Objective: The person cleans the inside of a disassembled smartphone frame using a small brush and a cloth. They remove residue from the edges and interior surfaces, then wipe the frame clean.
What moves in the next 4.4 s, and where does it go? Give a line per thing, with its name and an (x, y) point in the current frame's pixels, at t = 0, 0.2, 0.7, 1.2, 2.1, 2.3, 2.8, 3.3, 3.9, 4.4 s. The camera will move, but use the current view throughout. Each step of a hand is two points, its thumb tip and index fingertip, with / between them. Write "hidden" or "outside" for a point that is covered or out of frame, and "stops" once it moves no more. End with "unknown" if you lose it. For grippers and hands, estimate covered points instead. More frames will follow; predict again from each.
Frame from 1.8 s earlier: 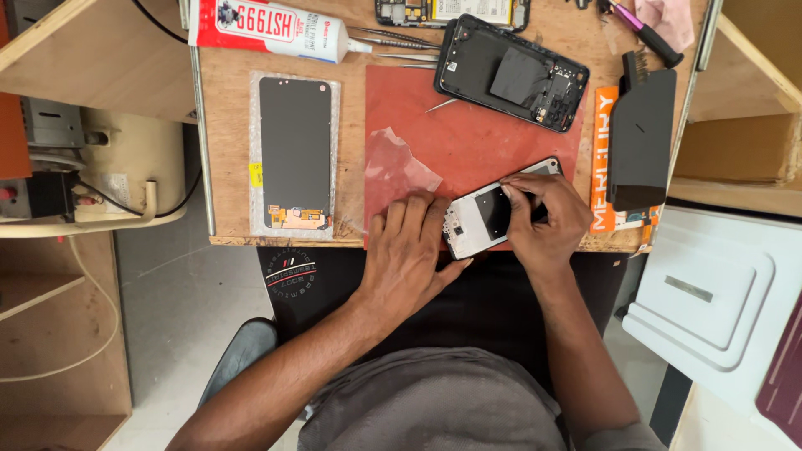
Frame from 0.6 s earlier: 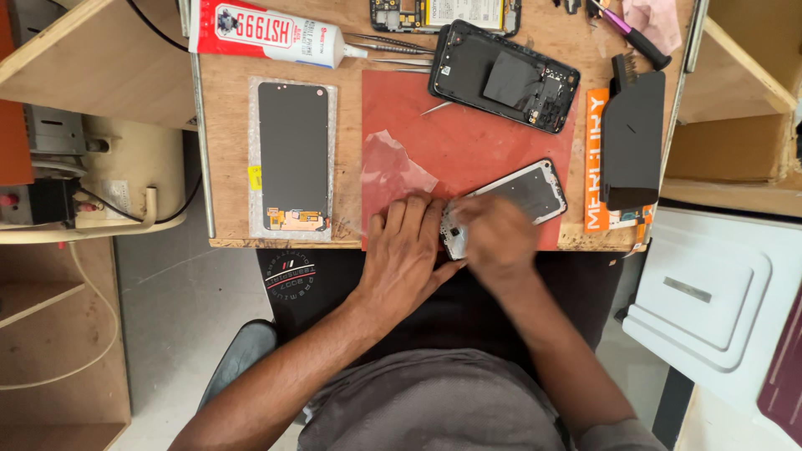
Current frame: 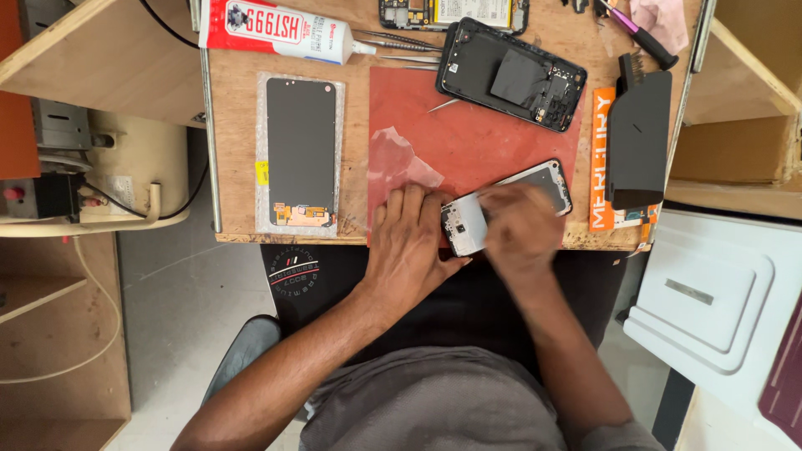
small black-handled brush: (630, 114) (630, 114) (630, 114) (630, 114) (630, 114) (630, 114) (630, 114) (630, 114) (630, 114) (656, 113)
thin metal scraper blade: hidden hidden hidden hidden hidden hidden (556, 170) (558, 165) (584, 136) (577, 126)
left hand: (463, 258)/(447, 197) (467, 262)/(448, 200) (456, 253)/(448, 201) (456, 257)/(450, 200) (469, 257)/(450, 200) (468, 257)/(453, 200) (468, 255)/(450, 196) (471, 257)/(452, 196) (469, 255)/(455, 192) (490, 282)/(506, 230)
right hand: (491, 211)/(492, 223) (518, 185)/(520, 187) (469, 210)/(478, 215) (478, 204)/(487, 210) (493, 190)/(502, 197) (514, 180)/(524, 180) (550, 177)/(557, 175) (556, 163)/(564, 166) (583, 142)/(595, 129) (641, 135)/(645, 143)

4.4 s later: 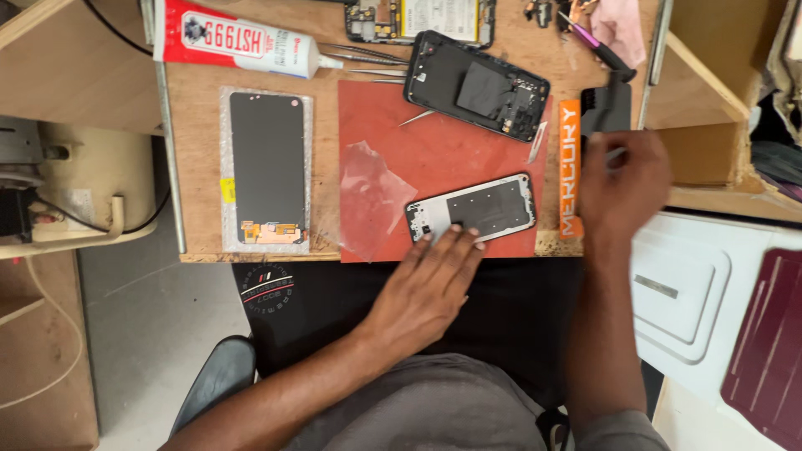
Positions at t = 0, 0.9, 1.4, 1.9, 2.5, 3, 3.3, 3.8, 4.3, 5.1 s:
silver and black phone frame: (471, 210) (468, 211) (468, 213) (466, 213) (460, 205) (639, 411) (492, 245) (417, 192) stops
small black-handled brush: (609, 123) (498, 197) (517, 201) (572, 198) (637, 171) (794, 220) (682, 207) (500, 195) stops
thin metal scraper blade: (538, 142) (538, 142) (538, 142) (538, 142) (538, 142) (538, 142) (538, 142) (530, 133) (557, 136) (384, 180)
left hand: (462, 293)/(474, 242) (464, 303)/(468, 235) (461, 305)/(465, 234) (462, 304)/(465, 232) (460, 276)/(466, 203) (562, 424)/(586, 364) (504, 244)/(501, 218) (421, 195)/(417, 184) (425, 197)/(426, 189) (411, 200)/(417, 191)
right hand: (597, 143)/(602, 151) (506, 221)/(474, 203) (517, 214)/(492, 196) (571, 211)/(549, 194) (654, 190)/(651, 175) (777, 223)/(784, 211) (662, 215)/(668, 198) (540, 162)/(549, 144) (577, 152)/(565, 134) (385, 187)/(384, 176)

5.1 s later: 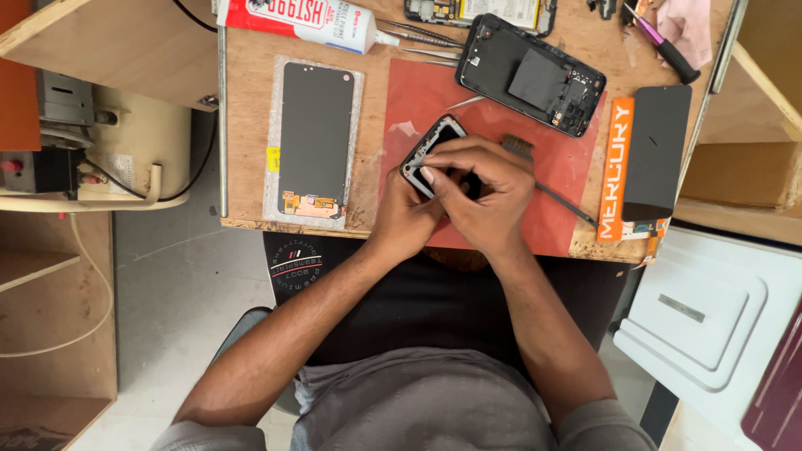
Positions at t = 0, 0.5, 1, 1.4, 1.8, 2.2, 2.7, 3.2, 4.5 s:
silver and black phone frame: (459, 179) (458, 178) (457, 180) (455, 179) (456, 179) (459, 182) (458, 179) (460, 181) (445, 208)
thin metal scraper blade: (426, 164) (427, 166) (458, 131) (448, 137) (446, 141) (455, 130) (455, 119) (461, 122) (588, 155)
left hand: (451, 187)/(458, 178) (452, 190)/(461, 178) (461, 189)/(461, 185) (462, 188)/(465, 179) (463, 189)/(462, 189) (465, 190)/(459, 195) (463, 191)/(457, 195) (457, 194)/(461, 186) (422, 234)/(399, 174)
right hand: (430, 170)/(431, 158) (428, 164)/(433, 159) (458, 132)/(463, 125) (454, 138)/(458, 132) (451, 141)/(456, 137) (464, 131)/(463, 137) (466, 119)/(468, 122) (469, 123)/(474, 118) (598, 175)/(603, 170)

